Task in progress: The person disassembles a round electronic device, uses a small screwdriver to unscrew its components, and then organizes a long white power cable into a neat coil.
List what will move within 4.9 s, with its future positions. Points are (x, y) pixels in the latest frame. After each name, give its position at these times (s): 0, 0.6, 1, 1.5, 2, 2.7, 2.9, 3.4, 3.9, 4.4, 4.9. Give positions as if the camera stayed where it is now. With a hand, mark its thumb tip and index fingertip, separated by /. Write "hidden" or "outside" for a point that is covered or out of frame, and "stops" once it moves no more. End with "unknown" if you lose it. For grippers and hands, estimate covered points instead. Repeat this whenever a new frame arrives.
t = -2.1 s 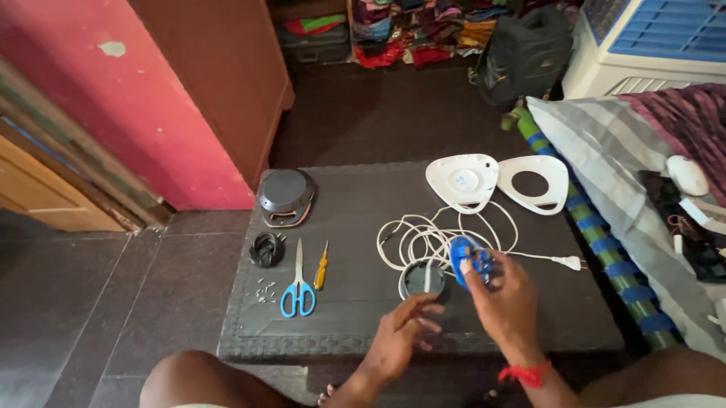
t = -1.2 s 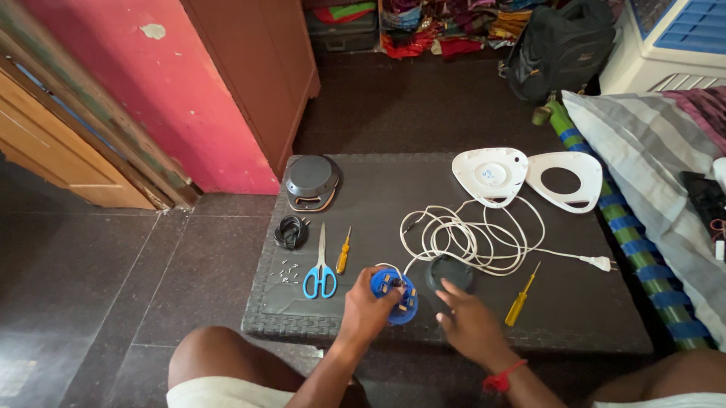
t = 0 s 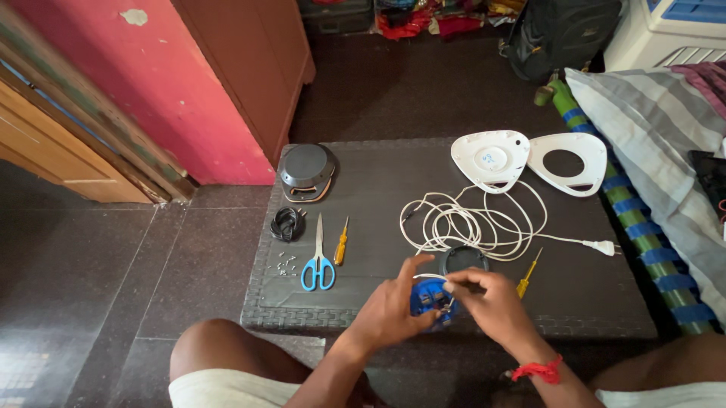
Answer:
blue round socket plate: (430, 301) (422, 287) (424, 288) (428, 291) (424, 285) (419, 286) (421, 293) (419, 291) (424, 298) (428, 308) (430, 301)
black round cover: (464, 261) (464, 261) (464, 261) (464, 261) (464, 261) (464, 261) (464, 261) (464, 261) (464, 261) (467, 272) (492, 248)
left hand: (436, 315)/(428, 256) (427, 284)/(396, 270) (429, 287)/(399, 267) (434, 288)/(410, 266) (433, 284)/(418, 261) (424, 285)/(410, 255) (424, 291)/(415, 266) (418, 290)/(414, 265) (419, 291)/(418, 280) (423, 304)/(425, 294) (426, 298)/(429, 289)
right hand: (447, 290)/(447, 282) (459, 276)/(454, 272) (455, 283)/(452, 277) (453, 284)/(453, 272) (449, 288)/(446, 274) (474, 266)/(478, 245) (478, 267)/(481, 245) (481, 276)/(473, 266) (492, 287)/(490, 280) (472, 272)/(480, 275) (488, 259)/(505, 245)

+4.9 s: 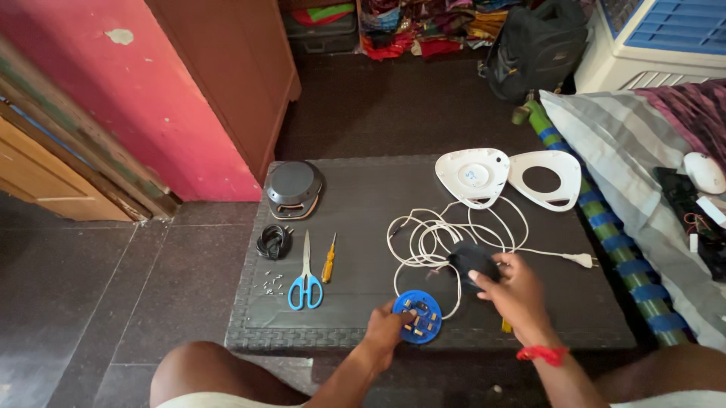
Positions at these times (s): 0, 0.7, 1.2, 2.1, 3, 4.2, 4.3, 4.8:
blue round socket plate: (417, 316) (414, 289) (402, 292) (415, 294) (420, 296) (417, 278) (417, 277) (424, 285)
black round cover: (473, 266) (476, 281) (432, 289) (444, 293) (444, 295) (446, 304) (442, 304) (447, 313)
left hand: (414, 313)/(416, 304) (401, 284)/(407, 276) (395, 304)/(412, 276) (402, 282)/(429, 272) (407, 287)/(434, 276) (410, 285)/(446, 284) (426, 300)/(437, 279) (443, 318)/(443, 291)
right hand: (474, 273)/(489, 259) (465, 307)/(485, 298) (436, 336)/(443, 311) (433, 320)/(463, 257) (441, 329)/(454, 259) (433, 341)/(447, 263) (430, 343)/(441, 264) (452, 302)/(448, 289)

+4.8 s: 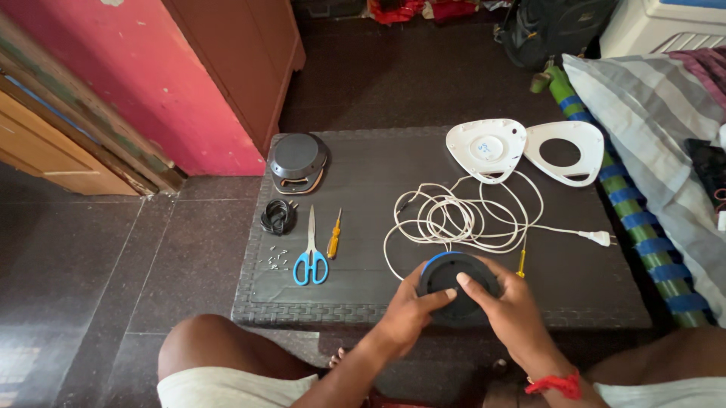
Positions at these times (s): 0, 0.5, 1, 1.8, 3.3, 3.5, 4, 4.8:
blue round socket plate: (433, 261) (427, 269) (394, 277) (353, 272) (223, 316) (223, 316) (223, 316) (345, 276)
black round cover: (458, 290) (455, 297) (421, 290) (389, 270) (346, 271) (346, 271) (346, 271) (383, 259)
left hand: (453, 294)/(453, 266) (452, 289)/(448, 271) (414, 277)/(407, 277) (378, 261)/(370, 259) (269, 272)/(266, 268) (200, 275)/(204, 267) (244, 262)/(241, 258) (376, 274)/(349, 252)
right hand: (462, 278)/(458, 264) (459, 282)/(457, 272) (474, 278)/(487, 276) (441, 301)/(423, 283) (274, 272)/(272, 266) (261, 265)/(259, 260) (261, 261)/(264, 260) (455, 293)/(458, 288)

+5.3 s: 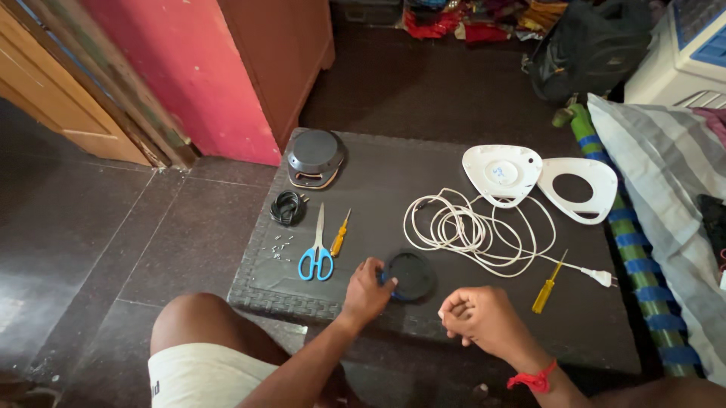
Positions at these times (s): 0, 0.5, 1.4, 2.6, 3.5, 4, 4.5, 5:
blue round socket plate: (386, 279) (407, 294) hidden hidden hidden (440, 322) (410, 288) (408, 295)
black round cover: (408, 277) (427, 293) (426, 293) (441, 290) (447, 291) (448, 296) (427, 307) (429, 314)
long yellow screwdriver: (547, 288) (547, 288) (547, 288) (547, 288) (547, 288) (547, 288) (547, 288) (565, 282)
left hand: (393, 280)/(380, 266) (410, 292)/(398, 273) (419, 290)/(419, 283) (419, 272)/(440, 282) (427, 281)/(437, 275) (435, 299)/(426, 293) (423, 303)/(416, 281) (422, 301)/(422, 290)
right hand: (444, 315)/(444, 316) (456, 305)/(452, 303) (461, 288)/(459, 286) (433, 306)/(436, 299) (458, 291)/(470, 259) (448, 299)/(471, 280) (522, 297)/(545, 276) (535, 299)/(555, 283)

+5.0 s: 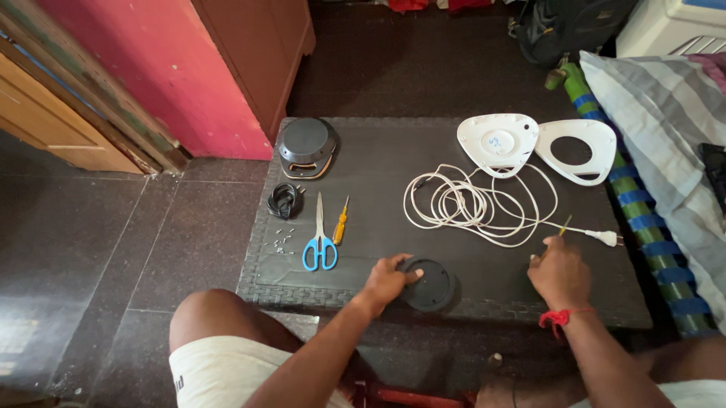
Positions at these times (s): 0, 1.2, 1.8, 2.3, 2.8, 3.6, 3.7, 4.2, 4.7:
blue round socket plate: (403, 266) hidden hidden (425, 312) stops
long yellow screwdriver: (558, 238) (456, 251) (447, 241) (442, 242) (437, 247) (453, 211) (449, 210) (445, 213) (456, 228)
right hand: (532, 260)/(550, 243) (451, 265)/(451, 249) (441, 261)/(439, 224) (438, 246)/(428, 219) (433, 250)/(423, 230) (447, 243)/(427, 218) (446, 245)/(424, 225) (433, 247)/(428, 233) (421, 246)/(445, 241)

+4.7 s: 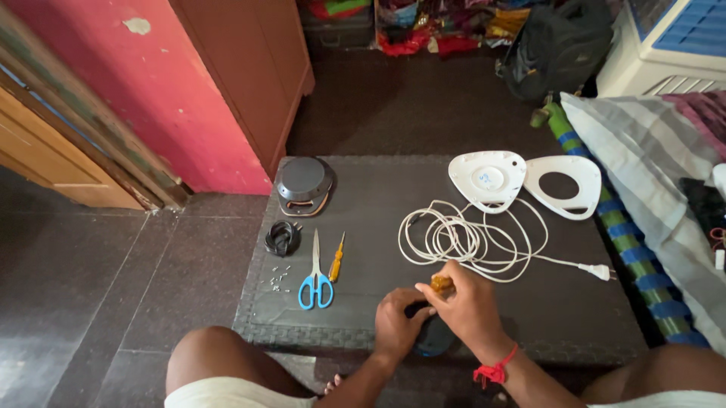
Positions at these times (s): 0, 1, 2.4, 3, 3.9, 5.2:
black round cover: (432, 330) (434, 328) (422, 329) (418, 327) (423, 325) (411, 329)
left hand: (432, 309)/(424, 296) (430, 307)/(422, 296) (417, 314)/(405, 291) (412, 311)/(405, 293) (413, 309)/(412, 295) (414, 292)/(424, 281)
right hand: (418, 285)/(441, 280) (425, 281)/(441, 275) (432, 292)/(424, 270) (426, 290)/(451, 288) (431, 291)/(421, 285) (451, 283)/(456, 279)

